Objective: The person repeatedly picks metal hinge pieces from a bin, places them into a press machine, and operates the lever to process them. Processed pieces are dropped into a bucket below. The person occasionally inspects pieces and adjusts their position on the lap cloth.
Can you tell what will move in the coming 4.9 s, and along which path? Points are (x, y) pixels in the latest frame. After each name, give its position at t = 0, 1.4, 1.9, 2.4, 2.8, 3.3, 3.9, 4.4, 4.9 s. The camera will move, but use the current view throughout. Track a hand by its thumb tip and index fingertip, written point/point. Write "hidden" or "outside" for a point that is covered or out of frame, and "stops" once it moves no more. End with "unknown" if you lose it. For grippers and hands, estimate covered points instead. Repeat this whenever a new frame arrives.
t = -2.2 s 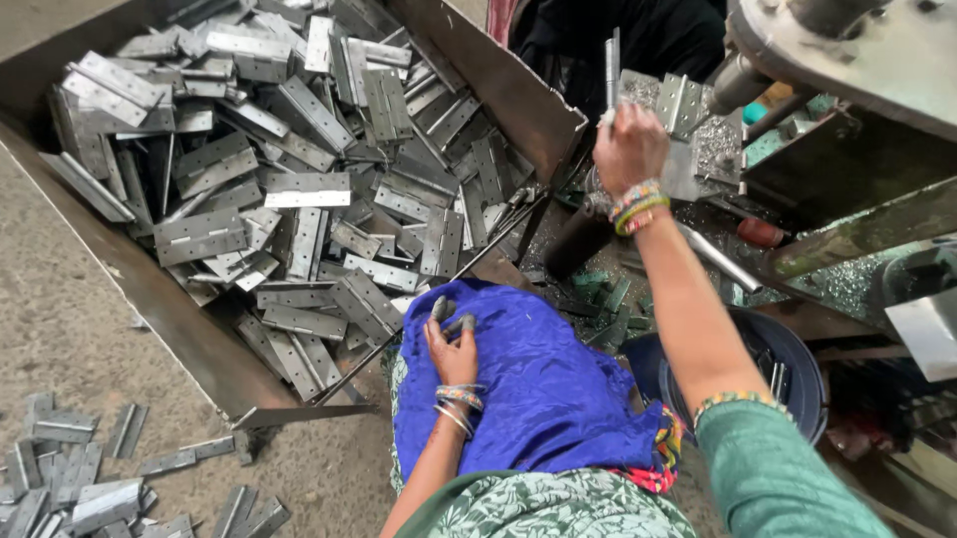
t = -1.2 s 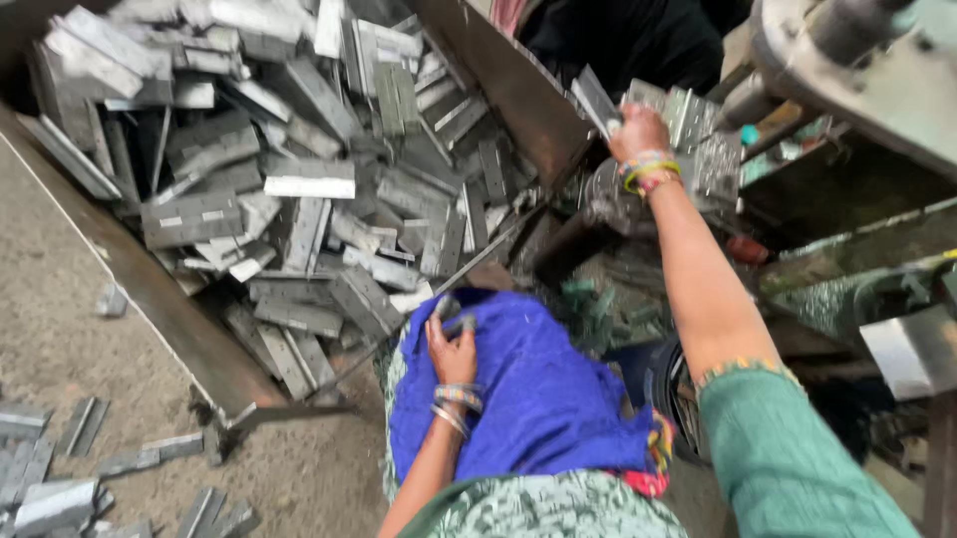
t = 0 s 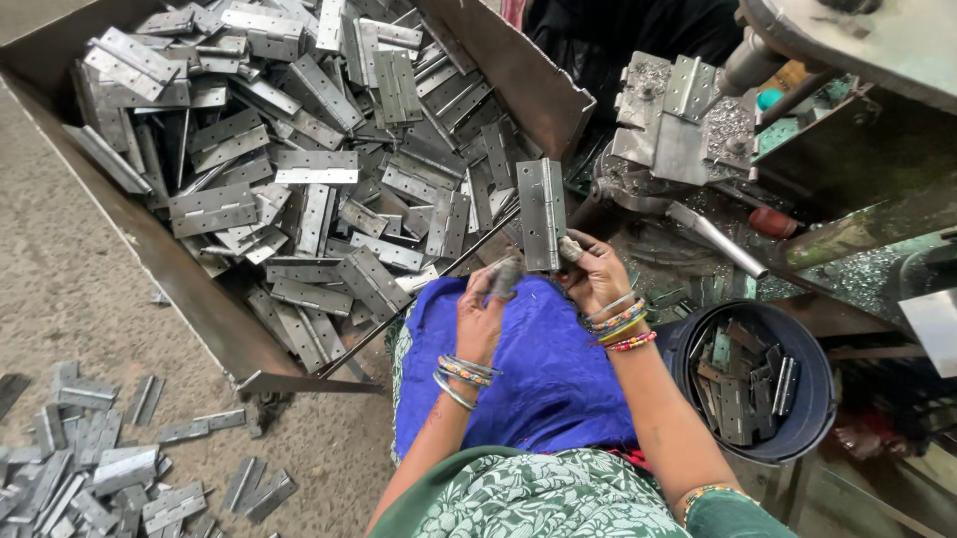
steel hinge: (541, 214) (419, 273) (438, 261) (448, 254) (458, 261) (453, 258) (457, 260) (455, 255) (445, 267)
folded steel hinge: (477, 202) (479, 209) (506, 215) (505, 199) (505, 221) (508, 223) (508, 261) (501, 269) (504, 275)
left hand: (508, 282)/(509, 262) (410, 297)/(413, 282) (401, 266)/(413, 256) (412, 251)/(426, 245) (416, 252)/(430, 244) (412, 255)/(419, 246) (442, 272)/(440, 261) (424, 267)/(432, 261) (406, 273)/(415, 269)
right hand: (570, 244)/(562, 232) (461, 233)/(492, 215) (540, 208)/(532, 197) (540, 201)/(533, 193) (556, 215)/(539, 210) (551, 224)/(538, 214) (518, 271)/(521, 256) (517, 284)/(514, 258) (525, 292)/(520, 264)

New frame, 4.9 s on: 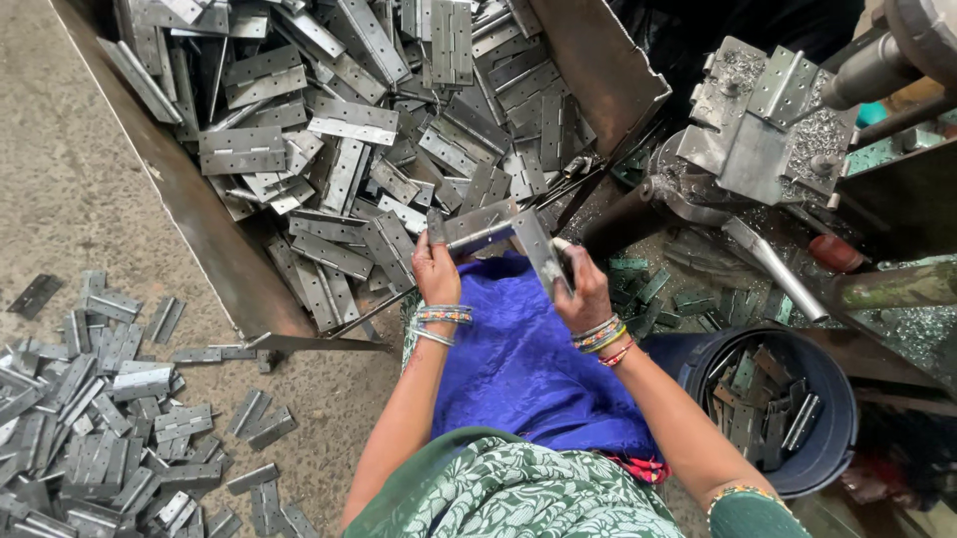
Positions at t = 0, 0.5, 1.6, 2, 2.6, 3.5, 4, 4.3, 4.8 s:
steel hinge: (478, 232) (493, 231) (494, 227) (488, 231) (489, 233) (490, 240) (486, 240) (486, 242) (483, 251)
left hand: (439, 231)/(448, 228) (468, 239)/(470, 226) (466, 227)/(468, 221) (459, 222)/(463, 219) (457, 219)/(463, 217) (457, 213)/(462, 213) (447, 218)/(454, 221) (447, 213)/(452, 218) (446, 212)/(451, 229)

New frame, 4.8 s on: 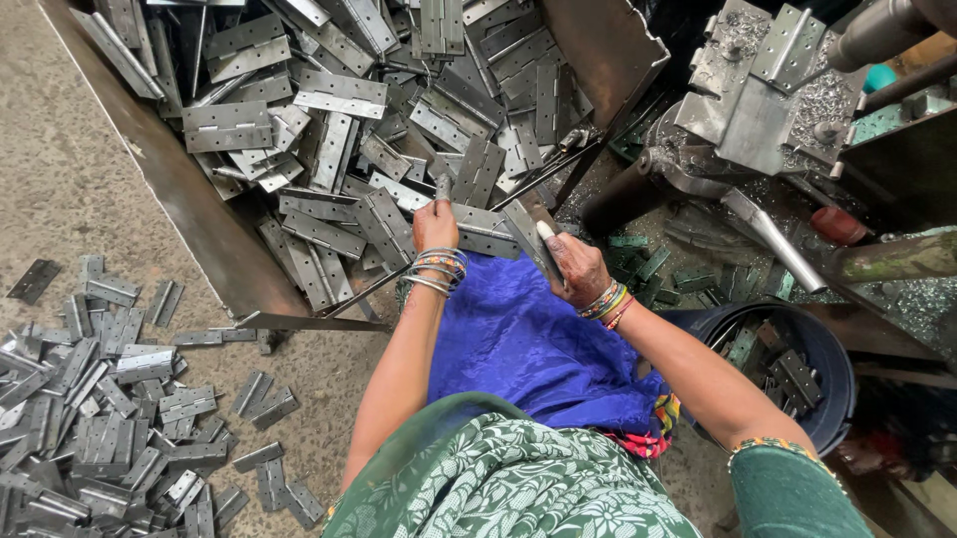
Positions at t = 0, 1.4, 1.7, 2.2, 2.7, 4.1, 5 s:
steel hinge: (481, 230) (482, 217) (487, 219) (507, 224) (491, 199) (482, 222) (484, 202)
folded steel hinge: (532, 239) (477, 137) stops
left hand: (443, 191)/(448, 208) (470, 224)/(461, 224) (471, 222)/(465, 220) (467, 220)/(464, 215) (437, 216)/(459, 210) (479, 249)/(475, 237) (487, 241)/(475, 226)
right hand: (551, 265)/(542, 225) (509, 216)/(511, 213) (505, 215)/(506, 213) (549, 227)/(549, 211) (513, 250)/(514, 220) (492, 264)/(494, 237) (505, 241)/(497, 213)

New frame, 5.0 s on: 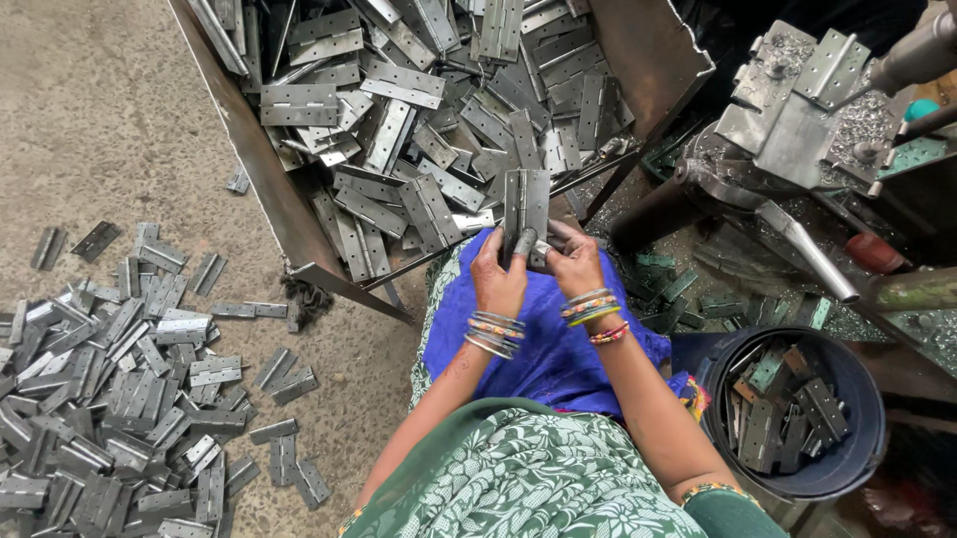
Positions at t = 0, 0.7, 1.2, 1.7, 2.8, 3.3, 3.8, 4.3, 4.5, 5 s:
steel hinge: (525, 209) (535, 230) (527, 231) (540, 232) (532, 235) (524, 239) (540, 238) (580, 237) (645, 212) (755, 164)
metal press lever: (808, 251) (808, 251) (808, 251) (808, 251) (808, 251) (808, 251) (808, 251) (808, 251) (808, 251) (774, 269)
left hand: (525, 246)/(514, 230) (523, 265)/(522, 240) (522, 272)/(516, 244) (518, 270)/(517, 245) (512, 273)/(511, 253) (513, 259)/(521, 245) (504, 255)/(526, 255) (551, 252)/(568, 262) (555, 249)/(574, 258) (637, 257)/(633, 235)
right hand: (540, 250)/(536, 222) (547, 233)/(543, 207) (555, 233)/(552, 206) (563, 224)/(553, 212) (544, 231)/(539, 214) (560, 230)/(553, 211) (557, 240)/(553, 216) (586, 288)/(585, 259) (669, 259)/(669, 234) (739, 251)/(752, 218)

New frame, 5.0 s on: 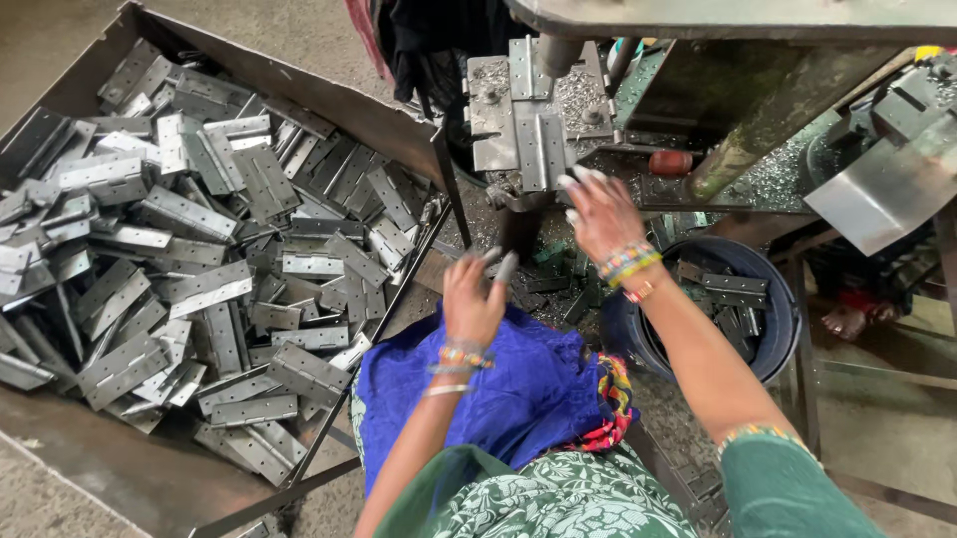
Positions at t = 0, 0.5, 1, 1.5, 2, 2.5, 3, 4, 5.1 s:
steel hinge: (540, 145) (534, 140) (529, 129) (531, 126) (522, 104) (526, 91) (536, 127) (536, 150) (533, 135)
metal press lever: (597, 220) (596, 236) (594, 267) (583, 277) (582, 277) (597, 259) (600, 240) hidden (578, 269)
left hand: (504, 273)/(492, 257) (531, 195)/(520, 166) (530, 186)/(521, 162) (528, 188)/(521, 162) (539, 171)/(529, 140) (541, 159)/(520, 128) (551, 197)/(537, 163) (497, 186)/(479, 167) (525, 192)/(521, 160)
right hand: (578, 213)/(569, 184) (613, 264)/(632, 257) (613, 300)/(620, 291) (600, 313)/(607, 307) (596, 311)/(604, 303) (622, 299)/(632, 290) (628, 273)/(639, 265) (553, 179)/(547, 170) (594, 301)/(607, 274)

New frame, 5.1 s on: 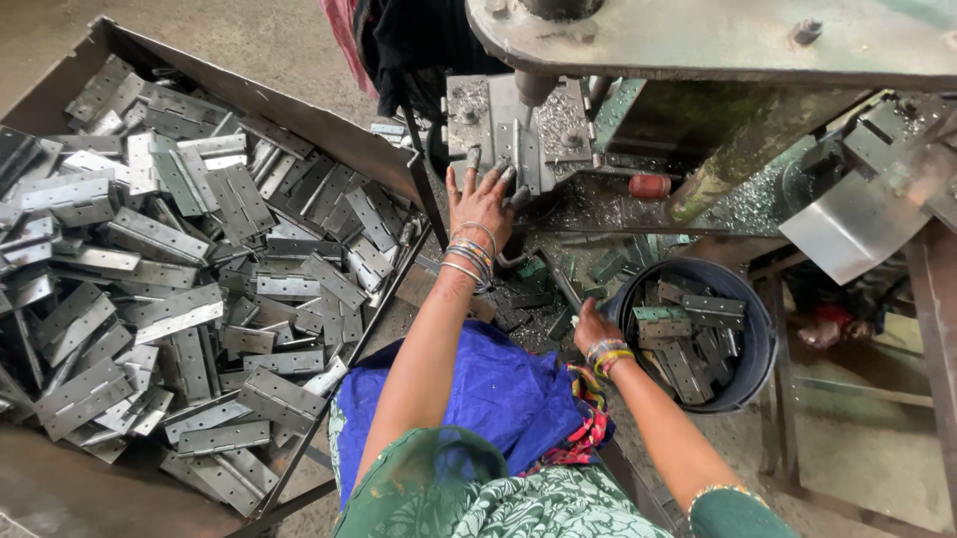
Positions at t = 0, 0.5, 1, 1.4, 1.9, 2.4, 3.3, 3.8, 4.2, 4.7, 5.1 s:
steel hinge: (516, 154) (516, 139) (518, 124) (514, 121) (515, 116) (514, 110) (523, 105) stops
metal press lever: (562, 284) (563, 282) (576, 264) (573, 271) (569, 279) (576, 269) (551, 231) (559, 223) stops
left hand: (510, 208)/(506, 176) (511, 182)/(511, 156) (517, 179)/(510, 151) (519, 188)/(508, 150) (519, 179)/(505, 139) (523, 161)/(502, 125) (510, 323)/(494, 310) (510, 347)/(502, 327) stops
right hand: (578, 315)/(591, 288) (583, 316)/(595, 287) (608, 299)/(615, 283) (603, 306)/(611, 297) (592, 313)/(600, 291) (605, 303)/(610, 288) (567, 264)/(577, 251) (574, 299)/(607, 271) (555, 316)/(564, 307) (536, 328)/(542, 315) (531, 327)/(536, 316)

